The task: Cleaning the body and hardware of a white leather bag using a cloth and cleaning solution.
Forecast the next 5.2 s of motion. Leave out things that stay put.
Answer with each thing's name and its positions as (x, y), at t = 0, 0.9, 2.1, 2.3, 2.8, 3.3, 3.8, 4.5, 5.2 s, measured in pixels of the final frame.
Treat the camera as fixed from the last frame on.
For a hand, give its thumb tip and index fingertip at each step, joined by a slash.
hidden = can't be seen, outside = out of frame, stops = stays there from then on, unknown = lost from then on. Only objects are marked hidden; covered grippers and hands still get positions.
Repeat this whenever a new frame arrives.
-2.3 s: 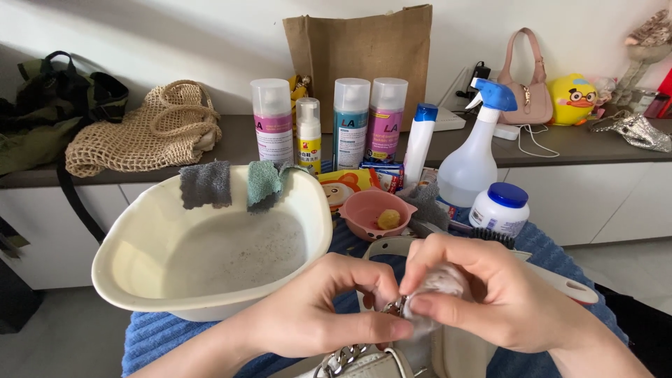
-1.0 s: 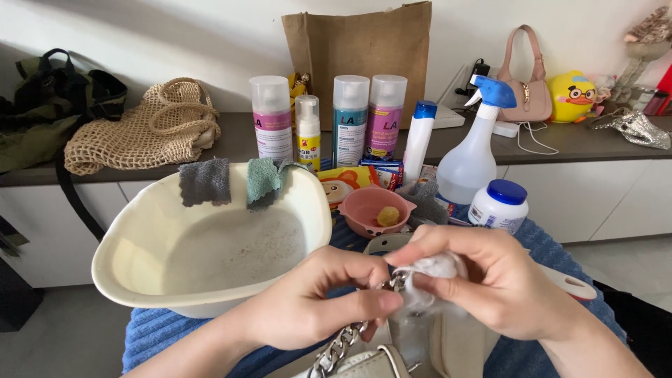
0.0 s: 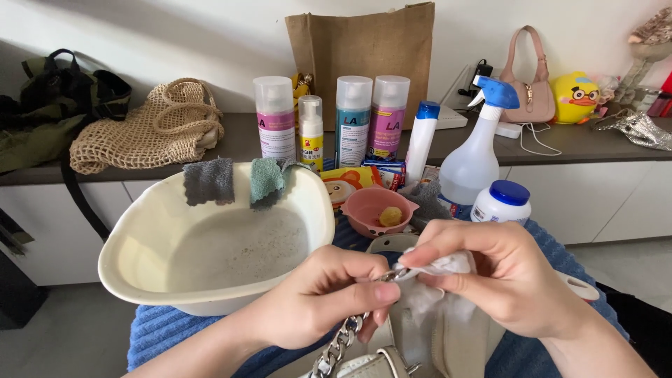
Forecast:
white cleaning cloth: (437, 281) (443, 278) (433, 262) (437, 260) (425, 270) (437, 255) (427, 240) (399, 227) (409, 271)
left hand: (396, 292)/(378, 322) (368, 279)/(347, 317) (394, 254)/(387, 281) (392, 250)/(376, 289) (392, 250)/(375, 280) (383, 252)/(360, 282) (389, 248)/(389, 278) (403, 280)/(392, 313) (396, 263)/(399, 289)
right hand: (423, 277)/(408, 266) (434, 260)/(423, 250) (414, 244)/(396, 237) (409, 255)/(432, 256) (408, 259)/(398, 244) (414, 242)/(421, 238) (417, 228)/(412, 229) (449, 226)/(405, 191) (402, 266)/(380, 243)

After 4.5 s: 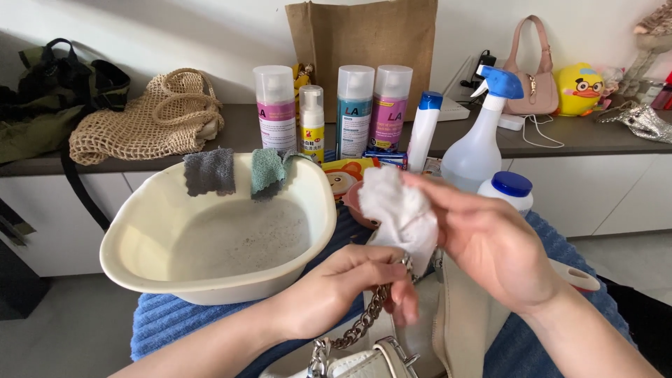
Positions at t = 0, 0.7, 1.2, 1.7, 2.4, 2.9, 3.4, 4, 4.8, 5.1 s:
white cleaning cloth: (399, 215) (409, 259) (434, 286) (422, 261) (417, 275) (424, 273) (421, 272) (414, 253) (434, 271) (424, 267)
left hand: (403, 268)/(392, 300) (396, 251)/(399, 277) (401, 262)/(384, 302) (397, 249)/(388, 259) (397, 251)/(383, 267) (392, 254)/(382, 277) (390, 242)/(371, 267) (378, 235)/(364, 260) (403, 252)/(391, 276) (392, 242)/(383, 272)
right hand: (449, 214)/(406, 180) (402, 255)/(380, 232) (412, 236)/(442, 267) (437, 233)/(394, 236) (411, 253)/(386, 243) (404, 251)/(405, 254) (410, 250)/(397, 255) (422, 239)/(391, 219) (435, 251)/(417, 253) (416, 254)/(401, 239)

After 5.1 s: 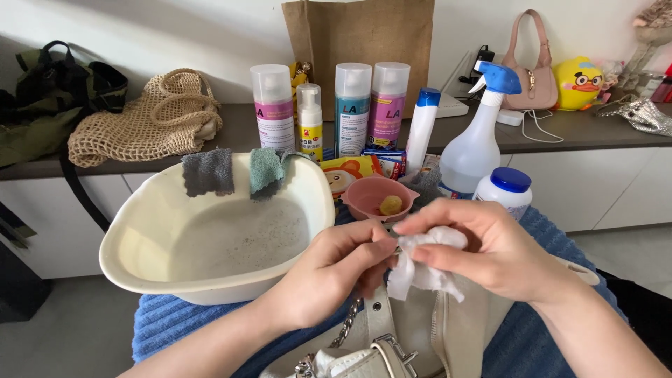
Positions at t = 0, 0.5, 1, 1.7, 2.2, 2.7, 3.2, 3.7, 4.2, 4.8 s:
white cleaning cloth: (423, 265) (429, 196) (417, 225) (418, 228) (432, 223) (428, 227) (437, 179) (408, 195) (410, 221) (422, 225)
white leather bag with chain: (425, 336) (425, 318) (425, 310) (432, 313) (428, 313) (435, 316) stops
left hand: (391, 241)/(383, 270) (400, 170)/(395, 207) (407, 178)/(400, 208) (413, 183)/(396, 209) (403, 196)/(395, 214) (413, 197)/(402, 229) (416, 200)/(425, 222) (409, 195)/(420, 218) (406, 192)/(401, 222) (396, 193)/(404, 217)
right hand: (415, 252)/(400, 237) (419, 167)/(402, 165) (414, 204)/(417, 202) (428, 206)/(426, 207) (434, 205)/(430, 202) (440, 208)/(424, 208) (452, 169)/(445, 164) (426, 187)/(424, 181) (414, 210)/(415, 198) (413, 214)/(402, 201)

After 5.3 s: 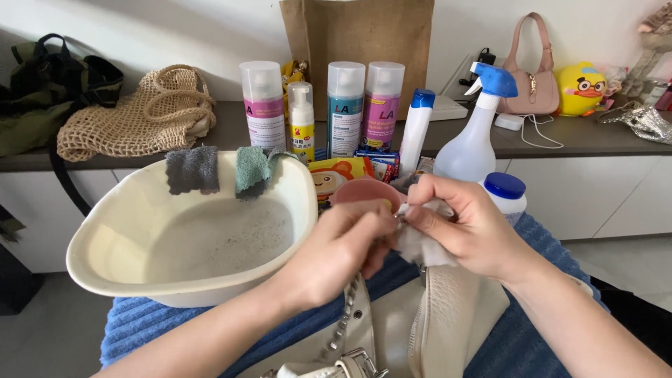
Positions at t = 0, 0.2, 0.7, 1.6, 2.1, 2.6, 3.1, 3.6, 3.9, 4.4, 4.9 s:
white cleaning cloth: (424, 237) (428, 236) (423, 238) (416, 212) (413, 210) (402, 200) (407, 227) (420, 233) (418, 230) (409, 222) (409, 222)
left hand: (393, 218)/(385, 248) (414, 217)/(384, 249) (397, 202)/(371, 241) (390, 212)/(397, 245) (395, 204)/(394, 241) (394, 206)/(406, 230) (394, 210)/(405, 233) (393, 214)/(401, 239) (388, 207)/(397, 231) (383, 207)/(392, 232) (386, 212)/(396, 232)
right hand: (404, 210)/(413, 223) (406, 212)/(398, 218) (410, 220)/(396, 217) (417, 197)/(413, 190) (418, 200)/(406, 193) (423, 196)/(395, 184) (407, 221)/(387, 205) (414, 215)/(398, 229) (417, 228)/(402, 226) (412, 212)/(394, 217) (414, 218)/(392, 209)

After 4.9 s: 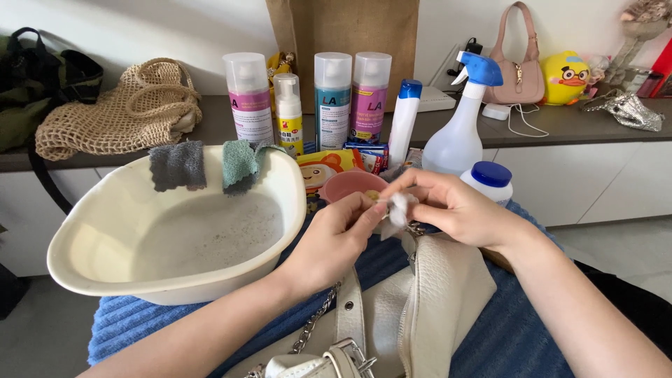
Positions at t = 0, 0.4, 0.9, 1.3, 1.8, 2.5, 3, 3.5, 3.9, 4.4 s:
white cleaning cloth: (397, 212) (410, 221) (409, 210) (428, 216) (430, 226) (422, 216) (427, 179) (446, 170) (435, 168) (451, 157)
white leather bag with chain: (399, 313) (400, 312) (398, 312) (399, 311) (401, 316) (399, 312) (394, 307) (397, 304) (402, 295) (404, 295)
left hand: (374, 202)/(384, 222) (375, 201)/(387, 227) (370, 205)/(381, 226) (373, 207)/(381, 228) (373, 209)/(384, 228) (372, 202)/(387, 220) (406, 235)/(395, 223) (421, 277)/(389, 281) (422, 281)/(387, 282) (434, 287)/(405, 279)
right hand: (403, 208)/(380, 200) (399, 219)/(387, 210) (396, 220)/(389, 212) (420, 226)/(415, 220) (429, 235)/(415, 234) (410, 224)/(401, 219) (419, 186)/(420, 177) (440, 168)/(443, 160) (434, 173)/(435, 169) (451, 162)/(454, 155)

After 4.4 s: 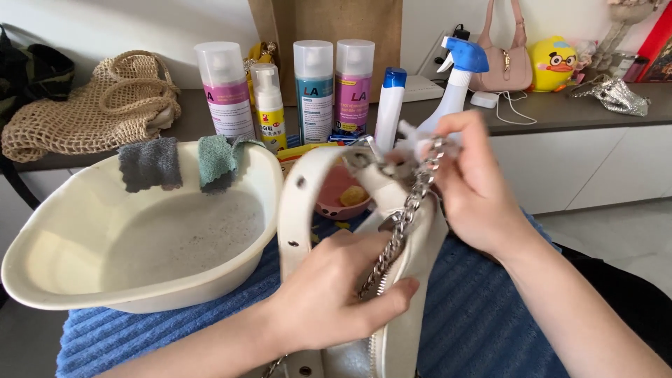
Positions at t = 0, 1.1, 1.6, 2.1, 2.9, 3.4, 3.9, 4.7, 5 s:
white cleaning cloth: (430, 147) (460, 153) (417, 194) (410, 203) (420, 186) (425, 178) (419, 207) (419, 203) (419, 200)
white leather bag with chain: (383, 294) (374, 311) (371, 307) (371, 311) (365, 307) (360, 306) stops
left hand: (413, 285)/(383, 277) (395, 262)/(345, 231) (392, 254)/(345, 234) (391, 246)/(348, 229) (398, 248)/(373, 212) (383, 238)/(374, 220) (367, 222)/(361, 219) (354, 231)/(362, 229) (380, 257)/(361, 246)
right hand: (431, 152)/(433, 145) (442, 163)/(457, 147) (404, 206)/(378, 194) (395, 198)/(394, 222) (404, 164)/(412, 198) (391, 186)/(394, 180) (374, 222)/(387, 204) (382, 212)/(389, 214) (390, 200)/(395, 214)

